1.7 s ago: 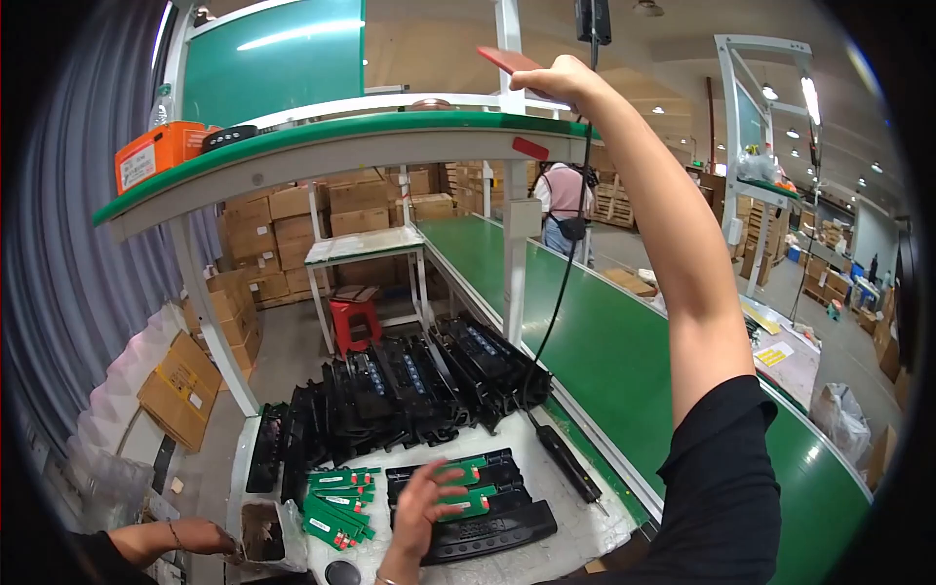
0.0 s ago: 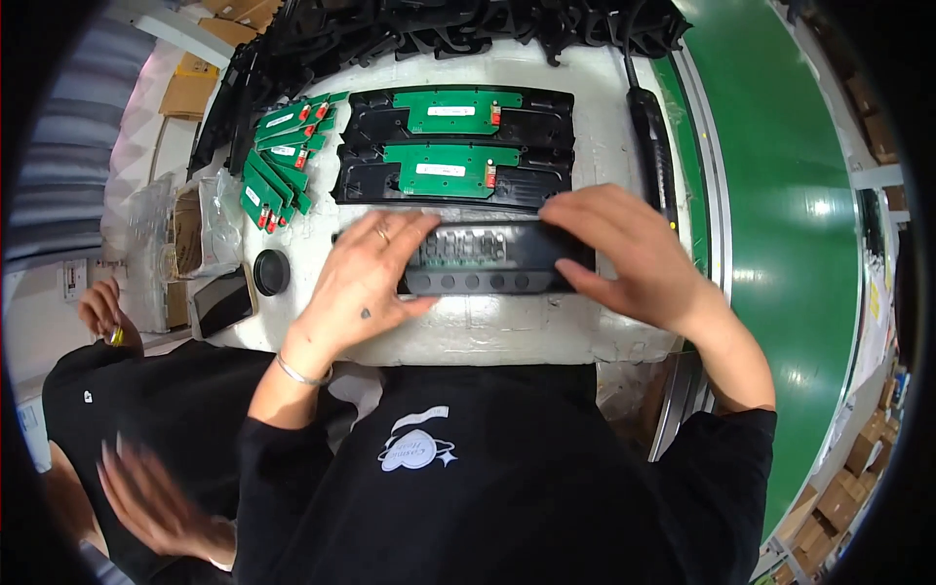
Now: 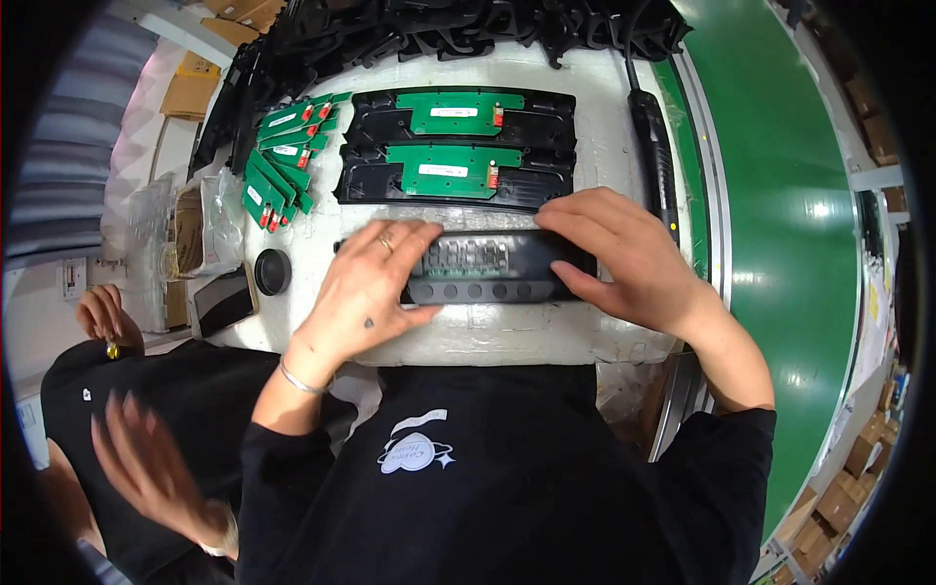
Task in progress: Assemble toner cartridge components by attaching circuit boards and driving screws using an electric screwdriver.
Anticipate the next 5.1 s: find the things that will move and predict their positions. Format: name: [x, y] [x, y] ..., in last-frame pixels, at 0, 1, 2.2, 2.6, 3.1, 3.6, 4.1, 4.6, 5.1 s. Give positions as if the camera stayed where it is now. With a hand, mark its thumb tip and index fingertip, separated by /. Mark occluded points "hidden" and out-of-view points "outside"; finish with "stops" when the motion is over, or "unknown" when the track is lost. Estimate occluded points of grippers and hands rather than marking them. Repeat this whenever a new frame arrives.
black panel with fitted circuit board: [471, 266] [469, 238] [798, 208] [817, 382] hidden hidden hidden hidden hidden
black panel with fitted circuit board: [455, 175] [428, 106] hidden hidden hidden hidden hidden hidden hidden
black plastic panel housing: hidden hidden hidden hidden [160, 72] [332, 156] [393, 186] [463, 307] [463, 307]
black plastic panel housing: hidden hidden hidden hidden [164, 82] [348, 150] [552, 147] [499, 141] [498, 103]
left hand: [426, 304]/[437, 227] [423, 270]/[402, 183] [247, 42]/[234, 44] outside outside [340, 132]/[327, 120] [381, 193]/[396, 171] [425, 238]/[430, 198] [267, 116]/[236, 95]
right hand: [572, 254]/[555, 209] [477, 144]/[455, 65] [815, 246]/[817, 214] [825, 374]/[814, 377] [858, 340]/[866, 349] [416, 162]/[407, 124] [594, 135]/[587, 105] [554, 108]/[535, 93] [550, 130]/[544, 70]

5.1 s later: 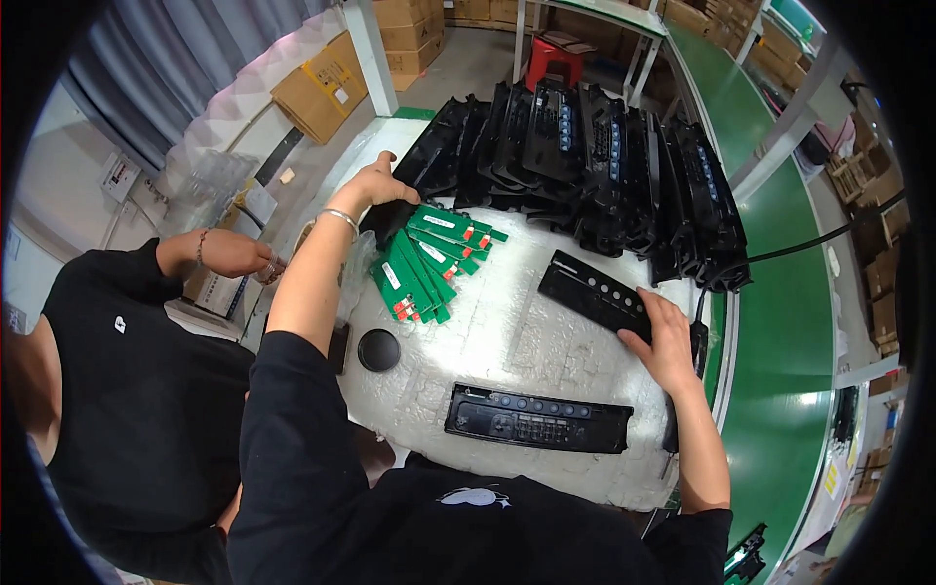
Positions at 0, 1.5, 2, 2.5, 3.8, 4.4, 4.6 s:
black plastic panel housing: [607, 300] [577, 311] [560, 367] stops
black plastic panel housing: [409, 178] [555, 393] [545, 408] stops
left hand: [419, 201]/[390, 156] [522, 386]/[532, 356] [442, 194]/[445, 193] [515, 231]/[536, 210] [532, 323]/[541, 315] [533, 339]/[544, 326] [535, 340]/[543, 327]
right hand: [632, 332]/[647, 288] [620, 310]/[614, 299] [584, 349]/[579, 332] [593, 339]/[624, 276] [612, 345]/[614, 335] stops

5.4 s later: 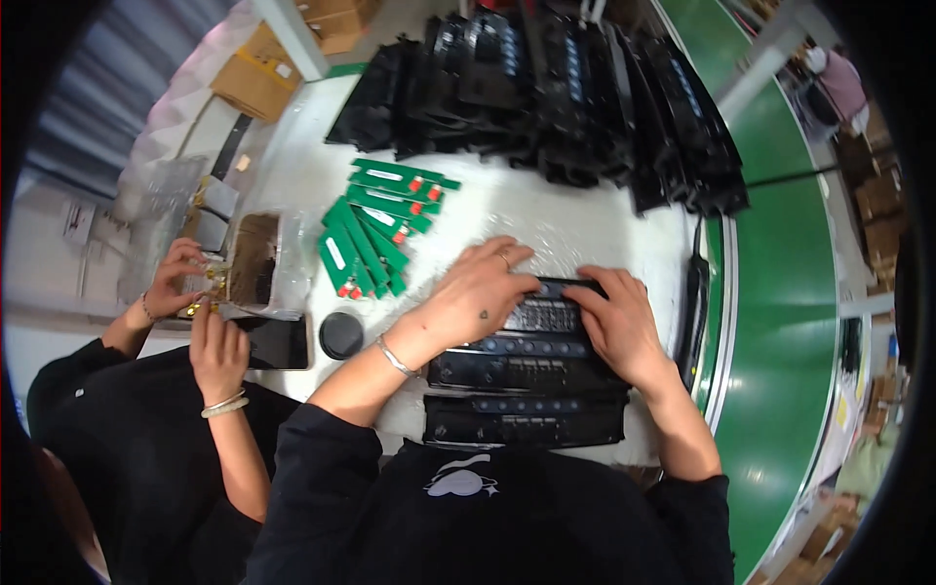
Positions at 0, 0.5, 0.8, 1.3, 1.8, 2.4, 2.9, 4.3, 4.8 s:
black plastic panel housing: hidden [375, 94] [378, 84] [530, 122] [549, 236] [545, 244] stops
gold and red wrapped candy: hidden hidden hidden hidden hidden hidden hidden [229, 269] [196, 243]
left hand: [517, 296]/[532, 283] [394, 89]/[359, 93] [387, 83]/[350, 86] [559, 259]/[488, 144] [231, 284]/[227, 271] [215, 285]/[223, 263] [223, 295]/[232, 271] [228, 280]/[221, 284] [195, 260]/[193, 253]
right hand: [589, 311]/[575, 291] [588, 316]/[578, 291] [597, 308]/[594, 276] [549, 185]/[535, 140] [581, 220]/[564, 203] [577, 239]/[560, 220] [576, 235]/[561, 219] stops

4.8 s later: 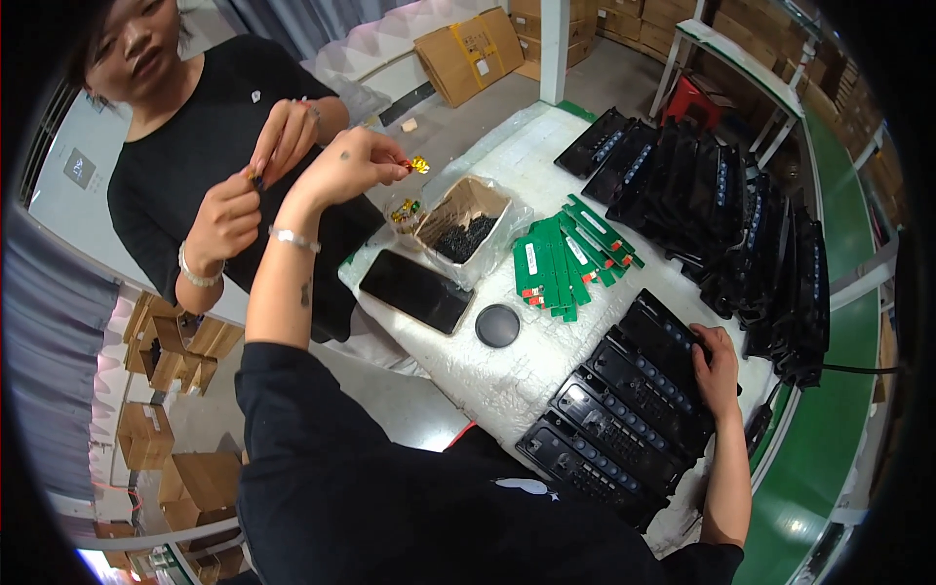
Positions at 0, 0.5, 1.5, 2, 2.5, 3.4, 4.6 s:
gold and red wrapped candy: [414, 165] [636, 278] [717, 329] [730, 372] [745, 371] hidden hidden
left hand: [406, 178]/[403, 172] [619, 292]/[623, 263] [688, 309]/[697, 278] [692, 362]/[712, 352] [726, 386]/[746, 323] unknown
right hand: [702, 345]/[700, 324] [652, 287]/[650, 284] [713, 347]/[718, 312] [724, 397]/[755, 354] [749, 392]/[769, 371] unknown

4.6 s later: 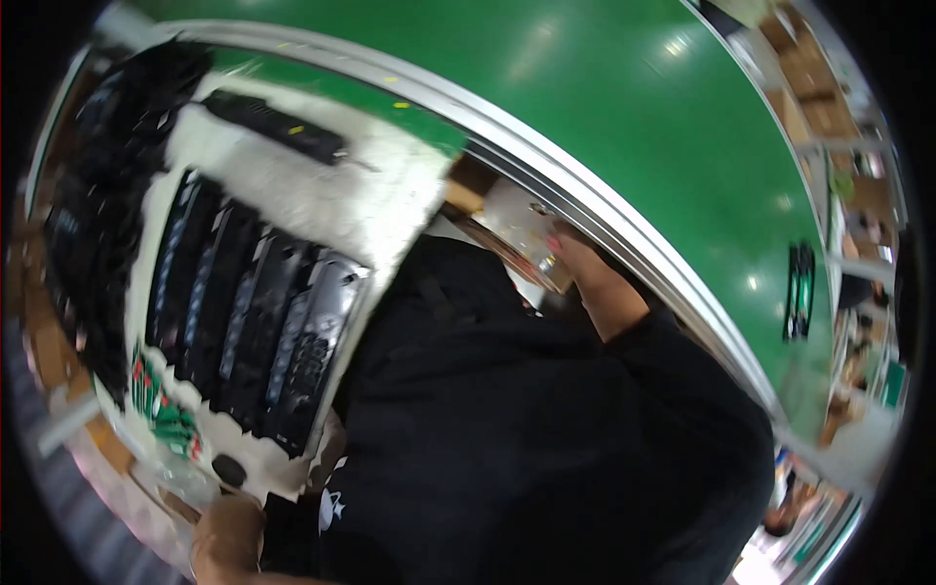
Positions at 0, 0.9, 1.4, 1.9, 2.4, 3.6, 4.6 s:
left hand: outside [184, 370]/[158, 356] [186, 366]/[160, 361] [209, 431]/[190, 435] [212, 434]/[194, 435] [153, 411]/[151, 381] [165, 416]/[144, 382]
right hand: [543, 224]/[540, 227] [238, 106]/[236, 96] [163, 232]/[145, 215] [173, 393]/[164, 370] [191, 424]/[184, 392] [194, 417]/[166, 389] [182, 391]/[151, 382]

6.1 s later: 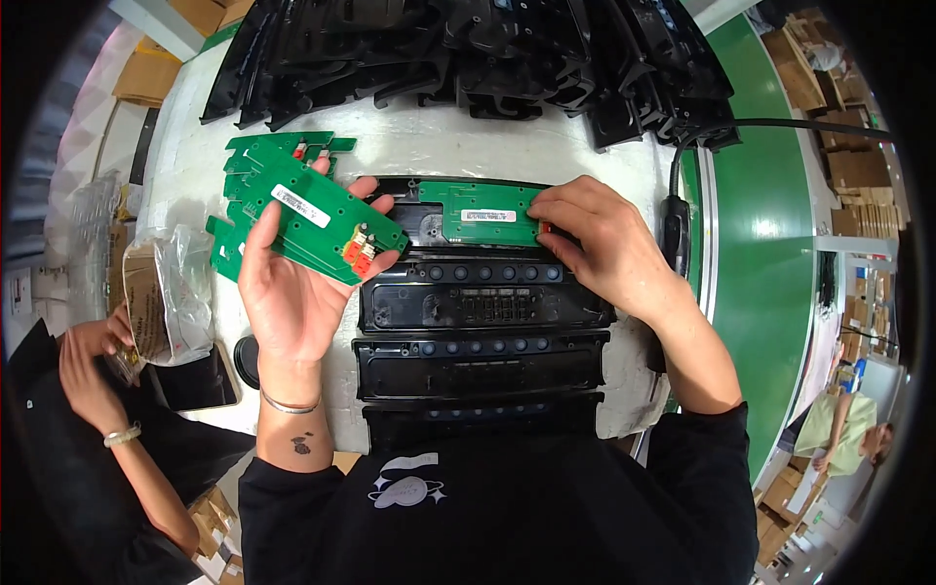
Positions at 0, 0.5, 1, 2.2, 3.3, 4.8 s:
green circuit board: [314, 214] [324, 217] [404, 179] [475, 279] [491, 281] [491, 281]
green circuit board: [312, 219] [319, 222] [323, 239] [294, 231] [494, 362] [476, 355]
green circuit board: [309, 224] [316, 227] [315, 254] [288, 238] [327, 249] [317, 246]
left hand: [270, 202]/[331, 161] [256, 211]/[339, 156] [245, 241]/[334, 168] [247, 236]/[312, 162] [272, 220]/[345, 176] [265, 220]/[347, 167]
right hand: [556, 237]/[544, 209] [504, 240]/[497, 194] [457, 273]/[471, 193] [527, 319]/[530, 296] [546, 398]/[537, 366] [463, 404]/[463, 373]

